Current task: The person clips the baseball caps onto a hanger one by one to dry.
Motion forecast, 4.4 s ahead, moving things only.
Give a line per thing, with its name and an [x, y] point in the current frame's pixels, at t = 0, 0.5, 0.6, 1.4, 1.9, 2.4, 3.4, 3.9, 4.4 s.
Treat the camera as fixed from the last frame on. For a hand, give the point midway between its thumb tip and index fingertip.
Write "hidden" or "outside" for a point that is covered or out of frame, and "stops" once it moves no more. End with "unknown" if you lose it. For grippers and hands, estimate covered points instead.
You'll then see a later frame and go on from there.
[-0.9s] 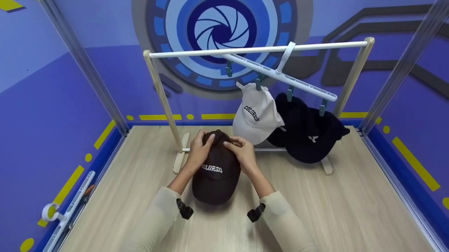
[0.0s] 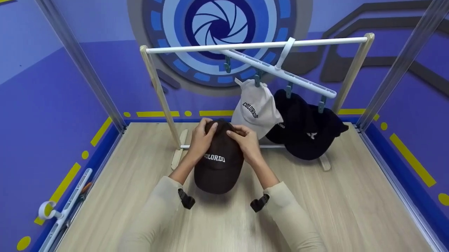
dark brown baseball cap: [219, 159] [219, 155] [220, 154] [224, 138] [230, 125] [239, 125] [239, 137] [243, 135] [238, 134]
left hand: [218, 125] [221, 121] [222, 120] [226, 103] [231, 88] [230, 66] [228, 90] [230, 94] [231, 97]
right hand: [230, 132] [233, 129] [233, 129] [238, 113] [244, 101] [250, 102] [246, 115] stops

